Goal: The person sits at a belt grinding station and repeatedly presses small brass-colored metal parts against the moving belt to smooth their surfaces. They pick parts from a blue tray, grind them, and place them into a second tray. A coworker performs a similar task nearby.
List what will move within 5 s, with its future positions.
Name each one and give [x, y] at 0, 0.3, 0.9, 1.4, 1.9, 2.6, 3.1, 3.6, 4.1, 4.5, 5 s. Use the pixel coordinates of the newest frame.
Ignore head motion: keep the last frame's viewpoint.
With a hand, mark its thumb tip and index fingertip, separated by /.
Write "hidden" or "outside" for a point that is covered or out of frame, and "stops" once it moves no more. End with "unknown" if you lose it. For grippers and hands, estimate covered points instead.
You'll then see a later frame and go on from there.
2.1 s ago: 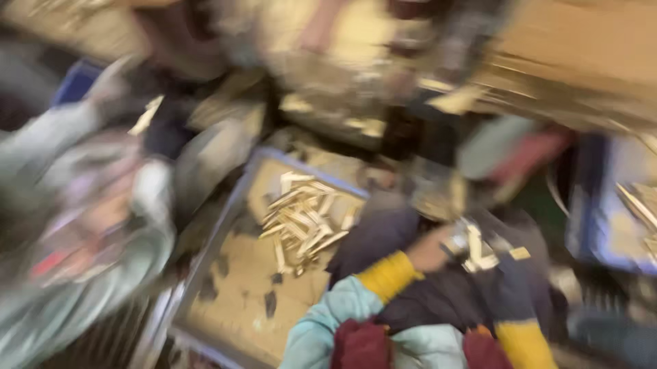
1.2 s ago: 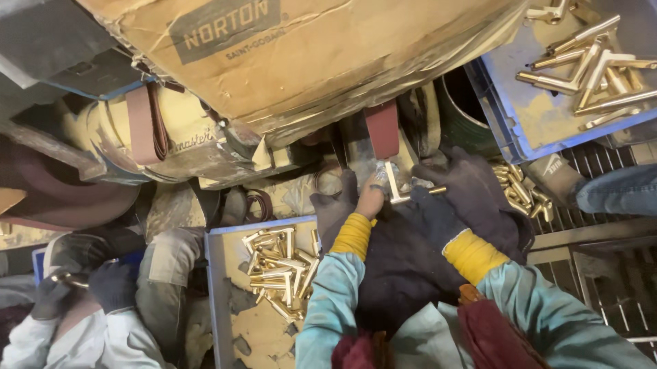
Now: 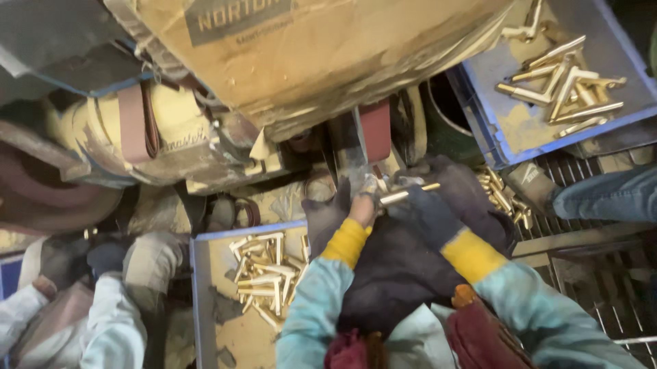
bent brass faucet spout: [393, 197] [411, 237] [387, 166] [375, 170] [370, 172] [398, 187] [397, 197] [385, 164] [388, 163] [378, 167] [371, 172]
left hand: [374, 182]/[382, 182] [376, 220]/[379, 211] [370, 174]/[372, 174] [357, 181]/[359, 178] [352, 181]/[354, 179] [368, 192]/[370, 184] [354, 204]/[354, 193] [351, 173]/[355, 169] [352, 178]/[354, 175] [346, 176]/[348, 172] [341, 182]/[342, 179]
right hand: [414, 190]/[402, 185] [434, 228]/[425, 216] [397, 153]/[392, 152] [382, 153]/[376, 151] [366, 176]/[369, 150] [404, 197]/[405, 177] [415, 214]/[406, 208] [396, 169]/[390, 165] [396, 166]/[392, 172] [387, 162]/[384, 167] [382, 162]/[378, 170]

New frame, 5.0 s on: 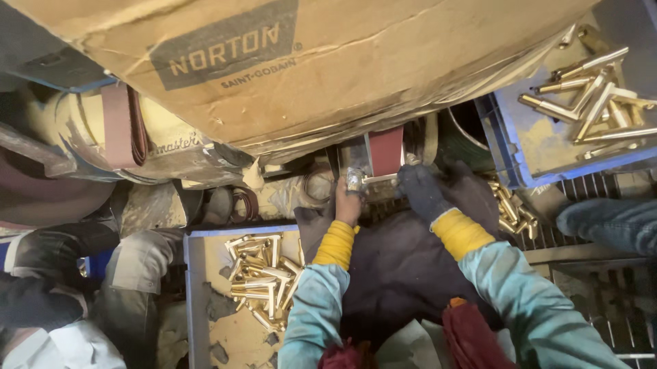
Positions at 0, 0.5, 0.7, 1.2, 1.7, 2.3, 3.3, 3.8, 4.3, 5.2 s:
bent brass faucet spout: [390, 176] [387, 177] [396, 180] [391, 178] [381, 177] [400, 181] [410, 172] [383, 211] [245, 282] [230, 307]
bent brass faucet spout: [574, 117] [574, 117] [574, 117] [574, 117] [574, 117] [574, 117] [574, 117] [574, 117] [560, 101] [421, 236]
left hand: [356, 184]/[358, 181] [355, 178]/[357, 172] [357, 186]/[356, 179] [354, 184]/[353, 181] [355, 174]/[363, 176] [376, 191]/[377, 179] [385, 179]/[390, 174] [346, 208]/[350, 200] [260, 296]/[272, 289] [390, 211]/[395, 193]
right hand: [404, 169]/[399, 176] [401, 168]/[396, 176] [408, 176]/[402, 182] [404, 171]/[398, 180] [404, 167]/[398, 170] [410, 176]/[409, 176] [414, 165]/[410, 163] [413, 198]/[410, 184] [537, 114]/[549, 99] [431, 230]/[424, 216]

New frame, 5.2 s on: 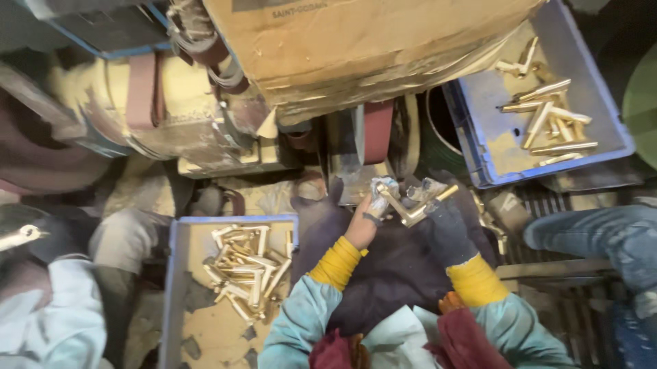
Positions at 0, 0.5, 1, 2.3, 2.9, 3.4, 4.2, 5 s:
bent brass faucet spout: [411, 218] [378, 206] [384, 208] [380, 176] [395, 256] [395, 238] [403, 206] [389, 171]
left hand: [382, 201]/[387, 186] [364, 180]/[368, 175] [369, 181]/[376, 184] [367, 171]/[375, 174] [367, 229]/[376, 219] [360, 229]/[364, 221] [359, 210]/[363, 202] [355, 182]/[358, 178]
right hand: [420, 210]/[415, 196] [397, 203]/[388, 202] [400, 200]/[391, 196] [384, 177]/[382, 173] [422, 251]/[414, 227] [413, 258]/[407, 228] [411, 216]/[409, 203] [403, 170]/[399, 173]

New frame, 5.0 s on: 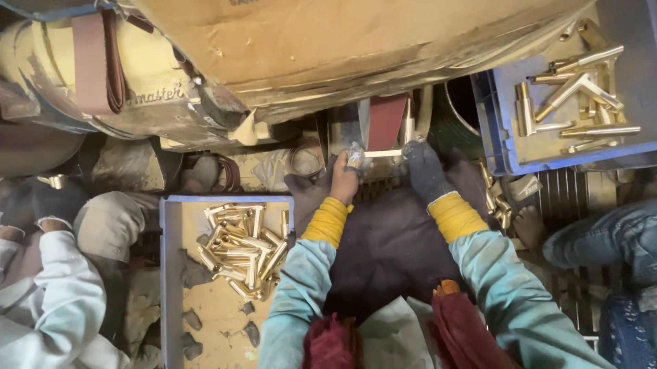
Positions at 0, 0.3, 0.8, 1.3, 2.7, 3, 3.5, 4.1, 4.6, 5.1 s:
bent brass faucet spout: [396, 152] [392, 150] [389, 152] [383, 154] [382, 161] [379, 157] [379, 156] [398, 184] [389, 167] [378, 154]
left hand: [358, 159]/[361, 156] [356, 154]/[360, 153] [354, 153]/[358, 154] [347, 156]/[350, 156] [346, 171]/[343, 167] [344, 164]/[341, 159] [342, 163]/[345, 153] [349, 195]/[349, 181] [347, 173]/[350, 167] [342, 155]/[348, 154]
right hand: [412, 150]/[407, 152] [405, 149]/[401, 147] [404, 144]/[397, 151] [397, 150]/[392, 150] [398, 161]/[391, 161] [394, 153]/[386, 156] [392, 153]/[388, 153] [419, 197]/[409, 185] [406, 171]/[402, 165] [393, 148]/[387, 155]

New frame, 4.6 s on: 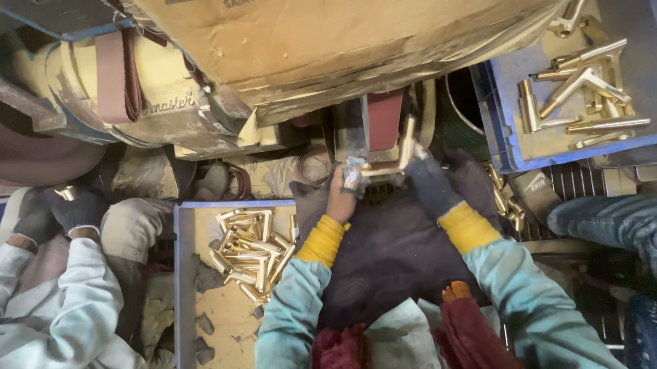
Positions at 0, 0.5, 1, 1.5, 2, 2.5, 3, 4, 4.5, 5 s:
bent brass faucet spout: [398, 166] [387, 155] [415, 194] [429, 221] [422, 242] [424, 244] [431, 248] [405, 176] [392, 156] [406, 167]
left hand: [356, 173]/[359, 167] [351, 157]/[358, 156] [365, 203]/[366, 190] [388, 265]/[373, 251] [371, 254]/[358, 238] [444, 319]/[413, 252] [416, 324]/[404, 294] [374, 188]/[375, 176] [368, 165]/[373, 161] [373, 180]/[375, 166]
right hand: [416, 171]/[411, 164] [401, 148]/[396, 155] [433, 200]/[426, 190] [429, 221]/[432, 196] [424, 252]/[415, 231] [419, 257]/[412, 240] [423, 262]/[419, 240] [410, 180]/[412, 173] [403, 161]/[398, 156] [415, 171]/[411, 165]

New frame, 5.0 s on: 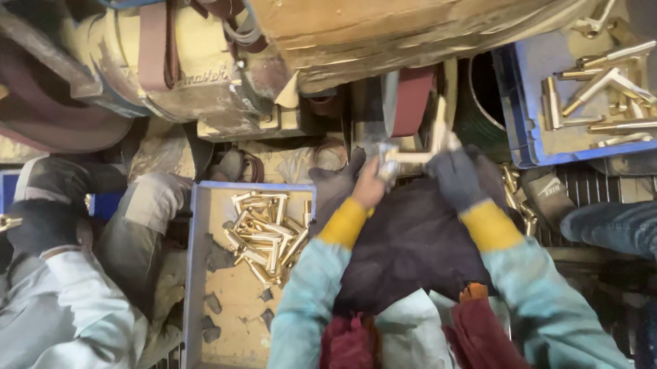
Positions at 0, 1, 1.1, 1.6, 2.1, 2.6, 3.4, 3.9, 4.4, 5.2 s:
bent brass faucet spout: [427, 156] [412, 145] [412, 146] [417, 142] [437, 204] [414, 146] [412, 142] [441, 206] [436, 193] [411, 148]
left hand: [393, 167]/[396, 154] [388, 152]/[390, 149] [387, 153]/[390, 150] [389, 151]/[391, 143] [398, 213]/[393, 187] [375, 153]/[380, 149] [379, 143]/[382, 140] [385, 213]/[380, 192] [384, 205]/[379, 187] [373, 154]/[377, 149]
right hand: [437, 160]/[433, 154] [424, 143]/[422, 143] [424, 146]/[419, 142] [429, 138]/[426, 137] [449, 204]/[446, 181] [424, 151]/[422, 143] [423, 134]/[421, 133] [448, 196]/[449, 174] [430, 177]/[433, 141] [425, 145]/[421, 147]

